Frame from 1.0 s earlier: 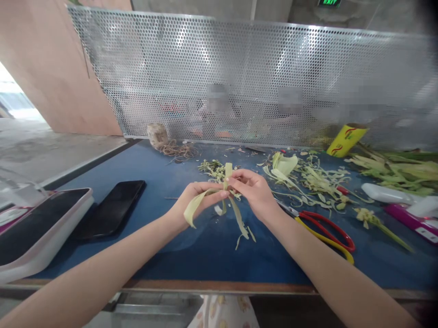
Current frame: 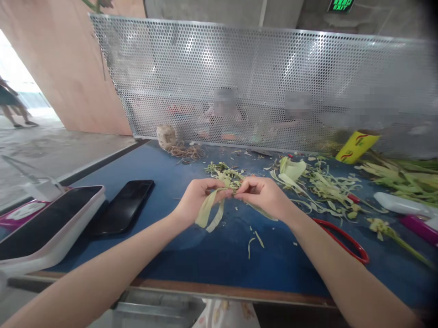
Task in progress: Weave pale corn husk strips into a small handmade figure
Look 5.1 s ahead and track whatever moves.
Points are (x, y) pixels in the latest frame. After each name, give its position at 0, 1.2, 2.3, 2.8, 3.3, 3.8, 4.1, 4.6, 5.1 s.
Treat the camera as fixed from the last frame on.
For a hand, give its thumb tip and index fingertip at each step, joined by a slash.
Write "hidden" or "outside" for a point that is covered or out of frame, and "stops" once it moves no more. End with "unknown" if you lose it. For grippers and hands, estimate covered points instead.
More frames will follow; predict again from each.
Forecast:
pale woven corn husk figure: (232, 188) (232, 185) (234, 183) (235, 181) (234, 182) (230, 182) stops
left hand: (233, 194)/(230, 196) (232, 186)/(237, 175) (238, 195)/(235, 190) (238, 188)/(234, 190) (235, 189)/(235, 197) (235, 188)/(231, 198) (232, 183)/(229, 192) (229, 182)/(228, 181) (229, 188)/(229, 182)
right hand: (235, 197)/(241, 198) (235, 185)/(236, 194) (235, 183)/(230, 185) (237, 179)/(232, 182) (234, 183)/(232, 184) (233, 188)/(231, 183) (233, 191)/(231, 185) (238, 197)/(224, 192) (232, 192)/(230, 192)

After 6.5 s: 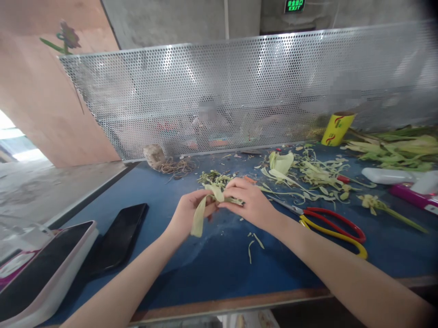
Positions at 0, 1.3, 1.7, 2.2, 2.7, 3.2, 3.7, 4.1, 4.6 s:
pale woven corn husk figure: (216, 197) (217, 203) (224, 212) (219, 219) (227, 215) (227, 211) stops
left hand: (223, 206)/(221, 201) (223, 201)/(223, 213) (230, 216)/(231, 221) (234, 224)/(232, 229) (231, 222)/(231, 226) (227, 215)/(226, 221) (225, 213)/(226, 218) stops
right hand: (223, 205)/(222, 202) (229, 200)/(219, 200) (229, 200)/(220, 194) (222, 214)/(219, 214) (230, 206)/(211, 211) (235, 203)/(216, 209) (234, 196)/(214, 197) (228, 204)/(221, 207) (228, 211)/(230, 213)

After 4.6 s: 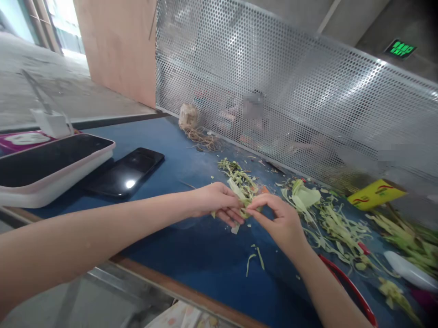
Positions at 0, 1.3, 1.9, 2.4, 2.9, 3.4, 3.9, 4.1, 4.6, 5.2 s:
pale woven corn husk figure: (245, 206) (250, 196) (250, 187) (252, 191) (253, 195) (255, 198) (251, 198) (251, 201) (248, 202) (247, 197)
left hand: (245, 209)/(247, 214) (254, 196)/(252, 202) (249, 184)/(249, 191) (253, 192)/(250, 187) (255, 195)/(253, 196) (256, 197)/(246, 205) (255, 187)/(254, 207) (260, 195)/(253, 215) (258, 194)/(250, 211) (256, 185)/(254, 188)
right hand: (250, 209)/(250, 212) (256, 210)/(260, 203) (241, 213)/(242, 225) (244, 220)/(246, 236) (261, 207)/(260, 205) (266, 202)/(260, 202) (256, 210)/(256, 189) (248, 206)/(248, 195) (249, 206)/(250, 206) (249, 203)/(246, 211)

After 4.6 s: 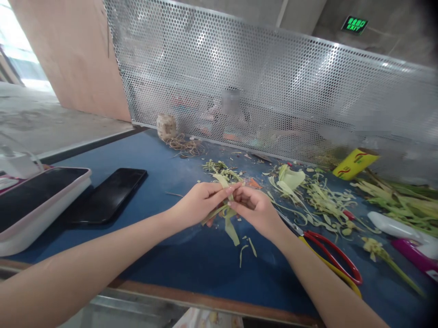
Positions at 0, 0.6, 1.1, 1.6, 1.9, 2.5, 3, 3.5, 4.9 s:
pale woven corn husk figure: (229, 200) (228, 195) (234, 192) (235, 191) (232, 190) (237, 208) (226, 193) (229, 192) (236, 192)
left hand: (234, 191)/(233, 208) (230, 183)/(234, 185) (236, 197)/(241, 193) (233, 190)/(229, 196) (234, 184)/(235, 203) (244, 209)/(244, 221) (236, 202)/(233, 198) (232, 187)/(232, 205) (232, 192)/(232, 190)
right hand: (230, 204)/(231, 203) (230, 201)/(230, 208) (240, 192)/(243, 185) (250, 190)/(252, 183) (240, 193)/(233, 191) (241, 186)/(245, 188) (233, 203)/(237, 204) (238, 204)/(236, 195) (233, 195)/(234, 202)

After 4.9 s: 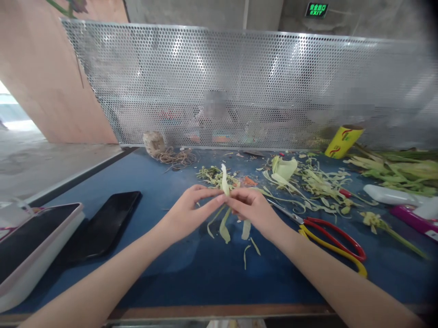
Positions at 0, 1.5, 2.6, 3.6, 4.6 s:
left hand: (223, 199)/(225, 196) (222, 205)/(219, 182) (230, 217)/(227, 190) (224, 201)/(225, 193) (224, 199)/(223, 191)
right hand: (225, 201)/(228, 207) (228, 197)/(225, 205) (230, 196)/(230, 197) (226, 202)/(229, 203) (233, 194)/(225, 199)

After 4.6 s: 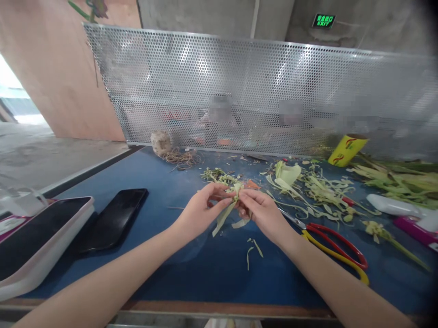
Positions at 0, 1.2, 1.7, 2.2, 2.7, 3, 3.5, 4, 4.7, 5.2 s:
left hand: (230, 199)/(229, 192) (233, 208)/(231, 199) (237, 215)/(232, 195) (235, 209)/(236, 204) (231, 199)/(233, 202) (234, 207)/(232, 204) (231, 197)/(235, 201) (231, 208)/(237, 195) (237, 215)/(243, 206) (232, 207)/(232, 213)
right hand: (239, 194)/(231, 199) (237, 198)/(230, 198) (231, 200)/(231, 204) (233, 201)/(233, 190) (239, 201)/(240, 190) (240, 202)/(239, 195) (241, 202)/(239, 195) (232, 211)/(230, 211) (234, 204)/(235, 200) (240, 199)/(236, 199)

